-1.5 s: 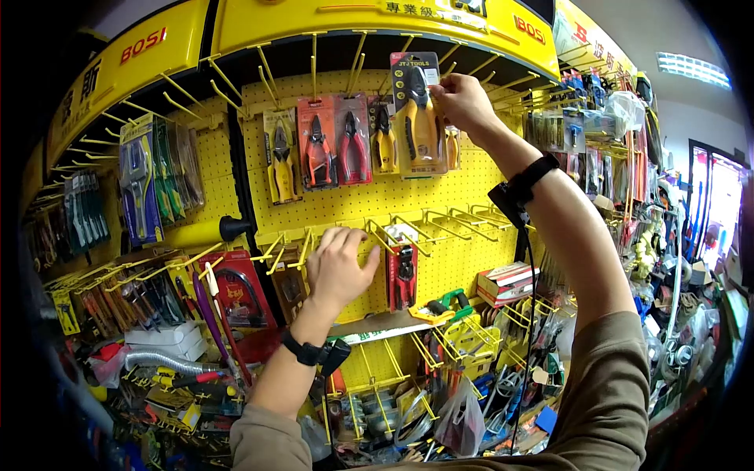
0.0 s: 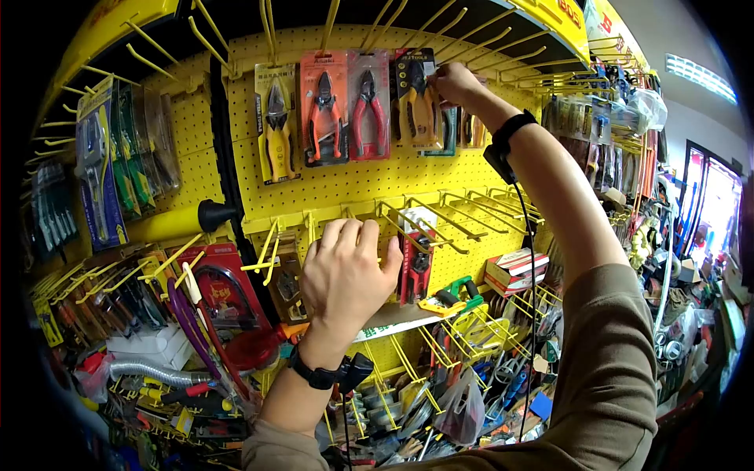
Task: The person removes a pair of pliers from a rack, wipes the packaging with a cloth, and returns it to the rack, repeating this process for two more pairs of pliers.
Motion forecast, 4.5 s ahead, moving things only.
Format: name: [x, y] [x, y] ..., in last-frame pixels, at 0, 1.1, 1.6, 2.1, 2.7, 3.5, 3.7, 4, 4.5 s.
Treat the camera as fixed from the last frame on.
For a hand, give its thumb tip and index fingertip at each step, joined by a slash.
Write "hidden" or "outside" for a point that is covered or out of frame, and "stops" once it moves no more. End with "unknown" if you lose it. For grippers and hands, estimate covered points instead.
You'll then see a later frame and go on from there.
left hand: [389, 238]/[370, 233] [531, 358]/[533, 353] [527, 450]/[523, 447] outside outside outside outside outside outside
right hand: [426, 76]/[431, 83] [633, 385]/[628, 383] outside outside outside outside outside outside outside

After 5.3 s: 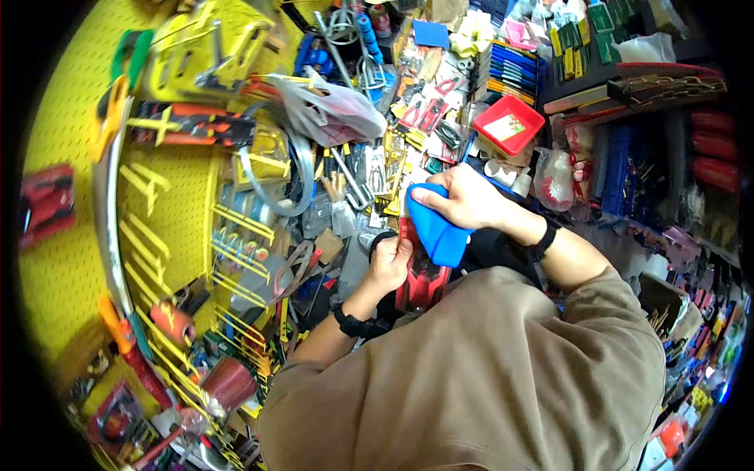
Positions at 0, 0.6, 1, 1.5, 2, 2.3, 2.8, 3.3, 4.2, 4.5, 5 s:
red and black cutter pliers in red package: [422, 261] [343, 246] [291, 283] [255, 188] [341, 235] [290, 238] [271, 231] [329, 277] [351, 263] [359, 256] [183, 198]
blue cloth: [437, 224] [346, 212] [166, 269] [314, 342] [258, 28] [225, 243] [234, 172] [246, 289] [496, 31] outside [373, 228]
left hand: [407, 236]/[408, 250] [365, 299]/[300, 249] [253, 403]/[318, 282] [252, 313]/[295, 179] [268, 395]/[343, 226] [195, 334]/[248, 226] [164, 322]/[241, 244] [175, 293]/[261, 170] [190, 298]/[349, 188] [187, 344]/[378, 192] [91, 282]/[98, 202]
right hand: [417, 195]/[433, 196] [321, 148]/[331, 177] [209, 362]/[61, 247] [425, 392]/[358, 416] unknown

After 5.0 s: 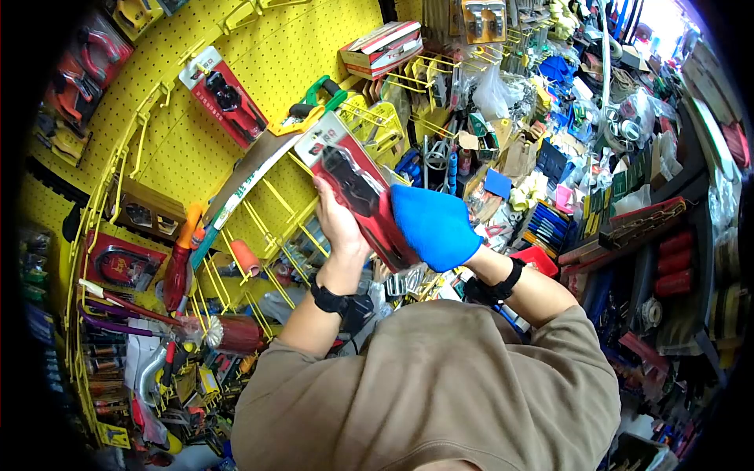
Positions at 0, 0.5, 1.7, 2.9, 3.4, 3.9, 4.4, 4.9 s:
red and black cutter pliers in red package: [357, 191] [348, 201] [439, 198] [343, 194] [172, 57] [283, 163] [287, 165] [256, 127]
blue cloth: [434, 226] [420, 206] hidden hidden hidden hidden [523, 280] [523, 280]
left hand: [313, 177]/[340, 160] [298, 179]/[326, 164] [413, 162]/[442, 164] [268, 161]/[318, 131] [201, 204]/[209, 172] [321, 270]/[315, 248] [325, 252]/[318, 233] [293, 201]/[285, 183]
right hand: [404, 222]/[401, 204] [375, 196]/[378, 185] [500, 186]/[498, 143] [323, 84]/[314, 62] unknown

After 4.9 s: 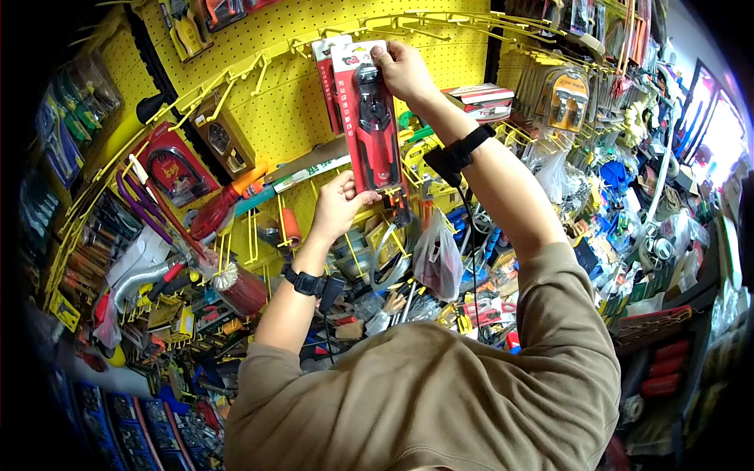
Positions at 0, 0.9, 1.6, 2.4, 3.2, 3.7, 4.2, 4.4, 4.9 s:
red and black cutter pliers in red package: [369, 118] [363, 118] [349, 93] [341, 91] stops
blue cloth: [520, 358] [520, 358] [520, 358] [520, 358] [520, 358] [520, 358] [520, 358] [521, 357] [539, 350]
left hand: [373, 190]/[372, 173] [369, 187]/[366, 171] [348, 147]/[345, 140] [345, 148]/[326, 136] [478, 286]/[477, 284] [492, 314]/[490, 312] [487, 338]/[479, 335] [486, 336]/[476, 334] [478, 340]/[476, 340]
right hand: [372, 47]/[373, 53] [363, 51]/[366, 60] [350, 42]/[357, 48] [400, 79]/[407, 82] [555, 325]/[559, 325] [530, 357]/[537, 353] [521, 360]/[530, 353] [526, 363]/[540, 360] [540, 353]/[543, 356]

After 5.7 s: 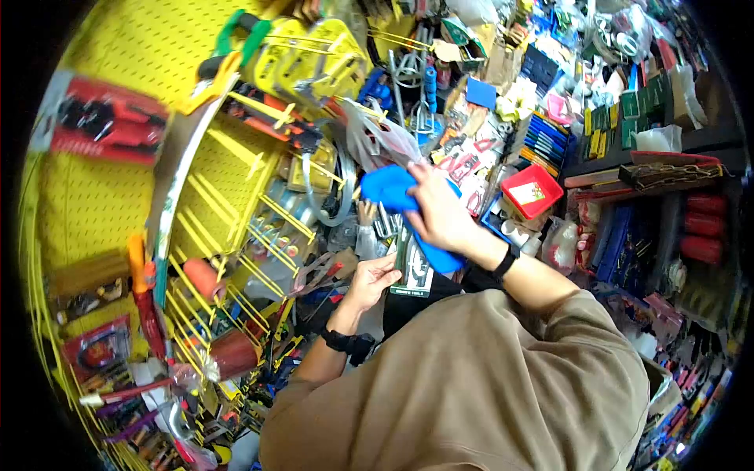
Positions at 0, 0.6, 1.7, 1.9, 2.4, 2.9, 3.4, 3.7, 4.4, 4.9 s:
blue cloth: [406, 206] [403, 157] [389, 239] [409, 232] [407, 274] [401, 281] [444, 235] [434, 186] [424, 186] [470, 187]
pliers in dark green package: [412, 253] [376, 267] [428, 296] [425, 305] [400, 265] [384, 230] [425, 252] [425, 260] [410, 268] [364, 222]
left hand: [399, 271]/[402, 247] [353, 328]/[358, 297] [395, 266]/[403, 240] [393, 271]/[405, 243] [375, 262]/[392, 245] [369, 227]/[400, 210] [413, 221]/[440, 195] [413, 220]/[447, 210] [364, 202]/[428, 179] [305, 184]/[389, 159]
right hand: [411, 211]/[414, 189] [475, 143]/[410, 120] [453, 269]/[422, 246] [445, 293]/[409, 272] [457, 297]/[410, 269] [478, 330]/[438, 304] [469, 317]/[422, 272] [421, 242]/[422, 195] [405, 245]/[401, 227] [541, 227]/[479, 184]

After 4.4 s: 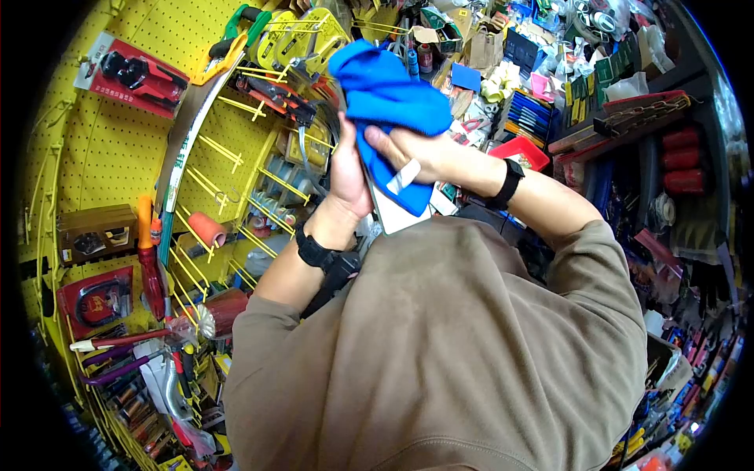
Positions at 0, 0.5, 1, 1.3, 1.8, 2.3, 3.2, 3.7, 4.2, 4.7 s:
blue cloth: [391, 112] [426, 106] [392, 70] [401, 76] [433, 113] [398, 172] [439, 195] [431, 43] [406, 82] [502, 133]
pliers in dark green package: [382, 171] [342, 136] [395, 167] [390, 165] [350, 132] [351, 102] [397, 106] [403, 172] [362, 212] [400, 157]
left hand: [339, 110]/[391, 99] [296, 106]/[360, 88] [370, 116]/[407, 122] [368, 116]/[397, 113] [309, 108]/[361, 92] [329, 92]/[353, 81] [350, 81]/[404, 59] [391, 164]/[394, 147] [329, 221]/[394, 175] [346, 148]/[420, 123]
right hand: [369, 133]/[369, 128] [477, 106]/[429, 94] [391, 79]/[404, 48] [389, 107]/[378, 88] [495, 138]/[424, 102] [391, 147]/[394, 124] [453, 119]/[430, 145] [423, 113]/[418, 85] [403, 33]/[393, 30] [510, 141]/[509, 133]

